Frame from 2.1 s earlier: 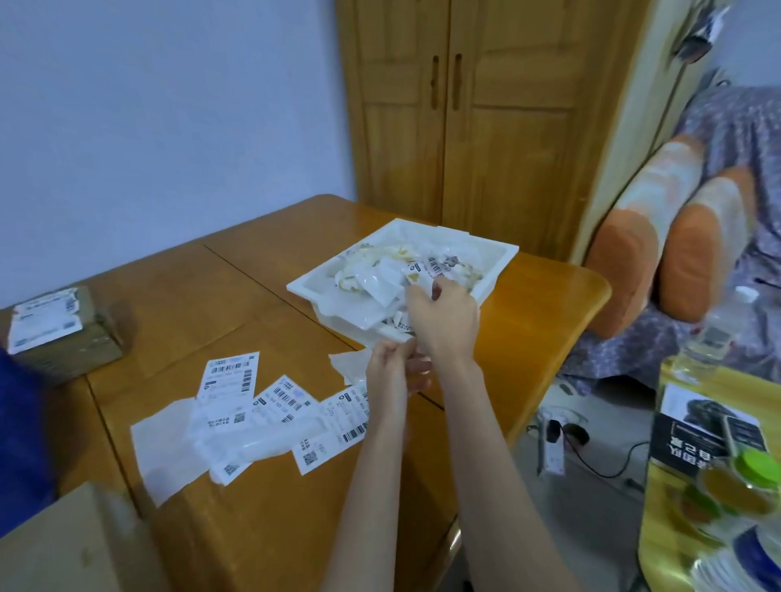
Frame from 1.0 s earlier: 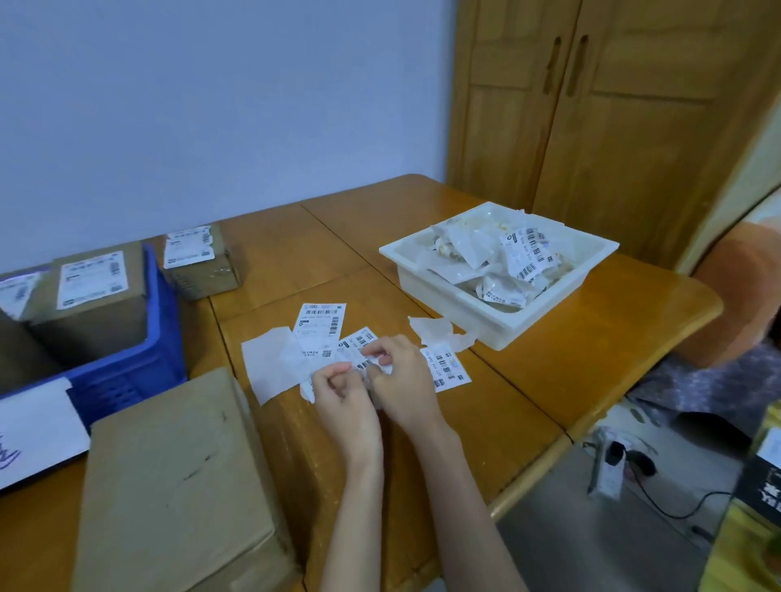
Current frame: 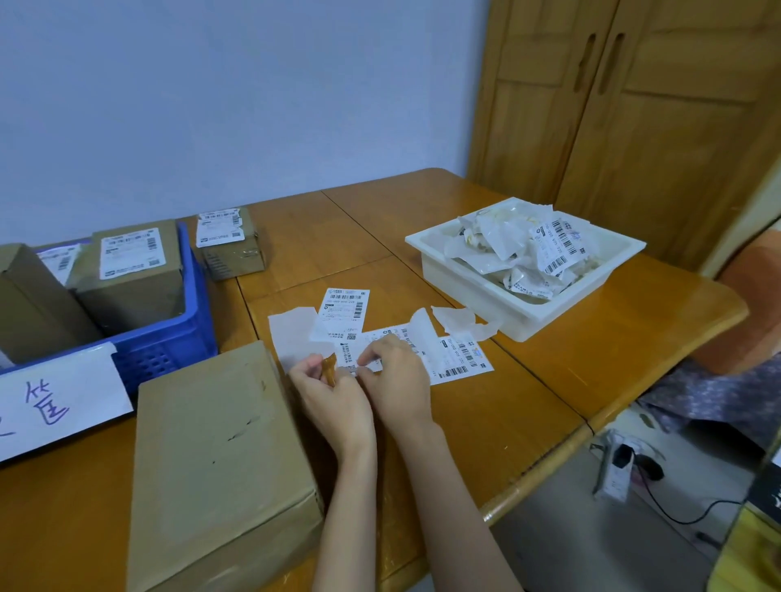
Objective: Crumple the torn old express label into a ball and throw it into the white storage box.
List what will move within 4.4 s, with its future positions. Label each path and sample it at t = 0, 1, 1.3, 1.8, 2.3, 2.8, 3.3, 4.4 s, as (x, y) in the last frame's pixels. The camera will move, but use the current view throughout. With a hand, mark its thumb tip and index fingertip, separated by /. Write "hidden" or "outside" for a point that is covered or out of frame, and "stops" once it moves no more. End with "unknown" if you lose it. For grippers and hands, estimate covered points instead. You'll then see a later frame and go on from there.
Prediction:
new express label: (372, 347) (384, 354) (383, 353) (382, 351) (385, 342) stops
left hand: (331, 373)/(315, 356) (343, 382)/(340, 358) (327, 387)/(320, 357) (335, 379)/(327, 360) (344, 356)/(348, 354) (360, 355)/(363, 348) (365, 351)/(366, 347) (375, 360)/(381, 354)
right hand: (360, 363)/(361, 361) (372, 370)/(374, 373) (370, 365)/(366, 371) (369, 374)/(375, 372) (368, 351)/(362, 360) (368, 361)/(365, 353) (377, 355)/(377, 352) (386, 358)/(383, 361)

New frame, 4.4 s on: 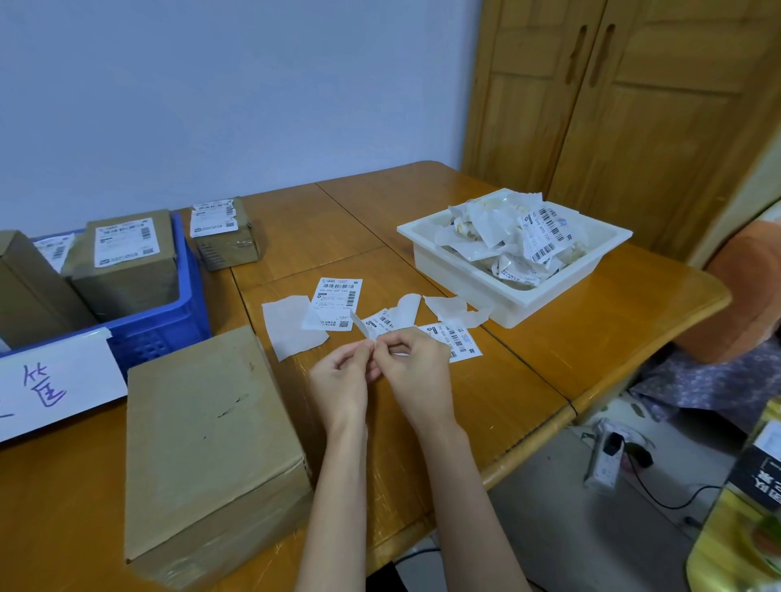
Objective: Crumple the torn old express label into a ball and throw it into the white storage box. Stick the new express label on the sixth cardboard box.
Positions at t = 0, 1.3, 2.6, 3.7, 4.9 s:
large cardboard box: (212, 448) (212, 448) (212, 448) (212, 448) (236, 446)
new express label: (378, 325) (336, 329) (275, 308) (184, 398) (211, 402)
white label backing sheet: hidden (437, 311) (402, 326) stops
left hand: (366, 344)/(371, 338) (327, 348)/(335, 340) (251, 320)/(246, 312) (150, 391)/(139, 412) (187, 410)/(97, 365)
right hand: (377, 342)/(373, 345) (475, 317)/(465, 305) (321, 285)/(313, 311) (218, 377)/(234, 403) (199, 421)/(247, 324)

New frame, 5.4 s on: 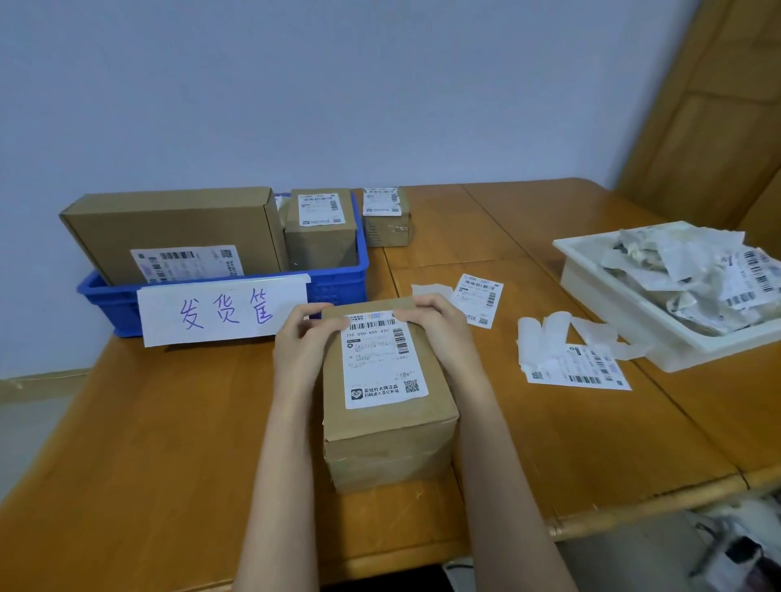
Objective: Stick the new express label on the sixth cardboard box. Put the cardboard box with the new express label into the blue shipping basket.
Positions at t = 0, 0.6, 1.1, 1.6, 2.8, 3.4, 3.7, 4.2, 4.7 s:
large cardboard box: (387, 393) (389, 395) (393, 400) (390, 410) (395, 305) (343, 160) (316, 158) (320, 180) (320, 180)
new express label: (381, 358) (385, 361) (387, 359) (384, 360) (386, 267) (341, 130) (317, 132) (316, 142) (314, 152)
left hand: (346, 319)/(336, 307) (361, 320)/(334, 295) (363, 332)/(321, 330) (396, 419)/(339, 330) (371, 293)/(323, 296) (322, 138)/(304, 159) (296, 142)/(287, 154) (344, 114)/(328, 101) (376, 207)/(381, 220)
right hand: (395, 312)/(402, 303) (401, 304)/(400, 299) (384, 351)/(415, 335) (395, 403)/(398, 353) (416, 303)/(449, 286) (352, 138)/(376, 160) (329, 134)/(348, 163) unknown

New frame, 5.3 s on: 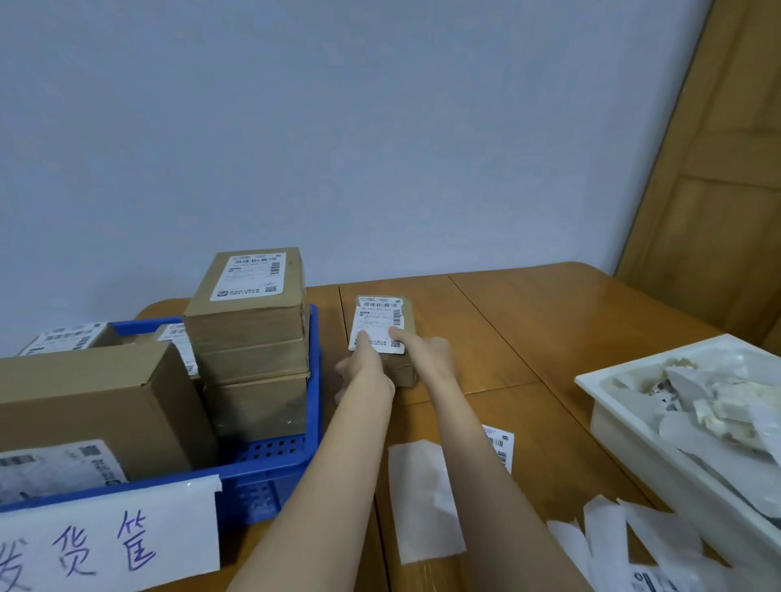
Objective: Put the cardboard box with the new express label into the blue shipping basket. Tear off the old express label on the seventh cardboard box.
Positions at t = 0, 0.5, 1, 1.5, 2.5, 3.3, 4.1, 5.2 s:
small cardboard box: (384, 342) (435, 523) outside outside outside outside outside outside
old express label with barcode: (377, 323) (421, 460) outside outside outside outside outside outside
left hand: (365, 328)/(359, 348) (385, 444)/(361, 467) outside outside outside outside outside outside
right hand: (386, 328)/(392, 347) (437, 467)/(438, 482) outside outside outside outside outside outside

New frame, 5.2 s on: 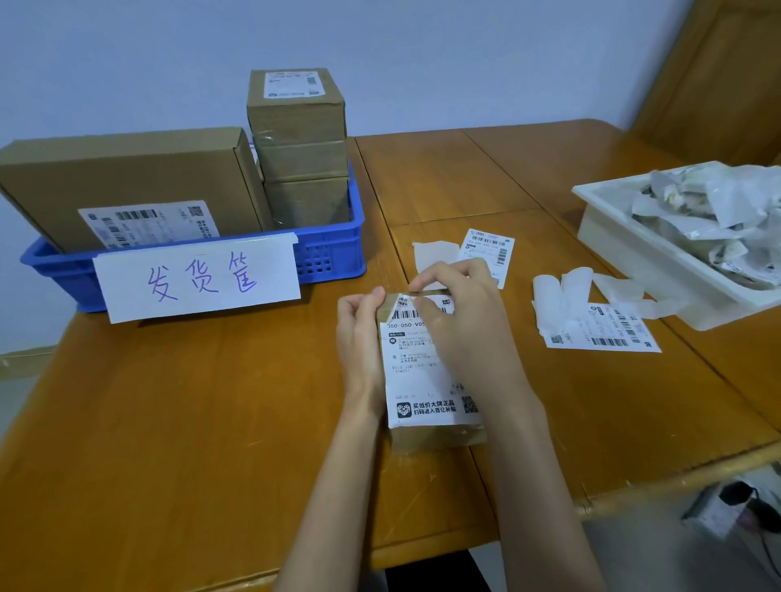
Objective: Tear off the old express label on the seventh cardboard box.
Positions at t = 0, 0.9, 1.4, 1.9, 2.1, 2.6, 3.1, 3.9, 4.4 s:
left hand: (378, 288)/(381, 303) (375, 288)/(377, 303) (375, 289)/(374, 305) (373, 288)/(376, 304) (374, 289)/(375, 306) (374, 288)/(374, 306) (366, 290)/(368, 308) (367, 291)/(369, 300) (365, 289)/(365, 294)
right hand: (418, 293)/(408, 288) (442, 302)/(433, 284) (429, 297)/(429, 298) (440, 291)/(448, 297) (432, 300)/(437, 309) (428, 299)/(413, 306) (407, 300)/(388, 238) (375, 314)/(386, 307) (392, 334)/(400, 345)

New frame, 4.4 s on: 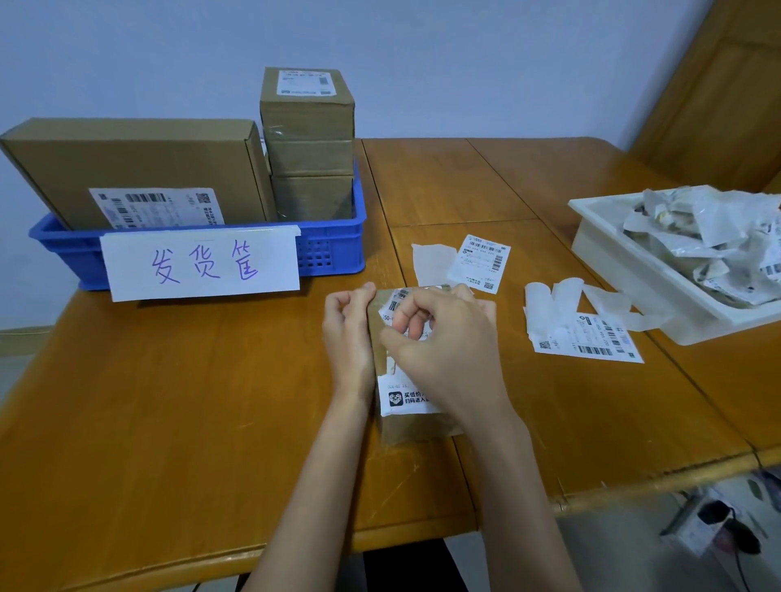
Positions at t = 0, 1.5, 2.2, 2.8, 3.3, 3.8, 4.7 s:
old express label with barcode: (406, 352) (405, 332) (404, 331) (408, 338) (410, 341) (407, 340) (415, 339)
right hand: (386, 326)/(394, 337) (390, 351)/(406, 367) (385, 370)/(400, 387) (405, 370)/(418, 384) (385, 408)/(407, 393) (359, 407)/(409, 389) (393, 405)/(401, 406)

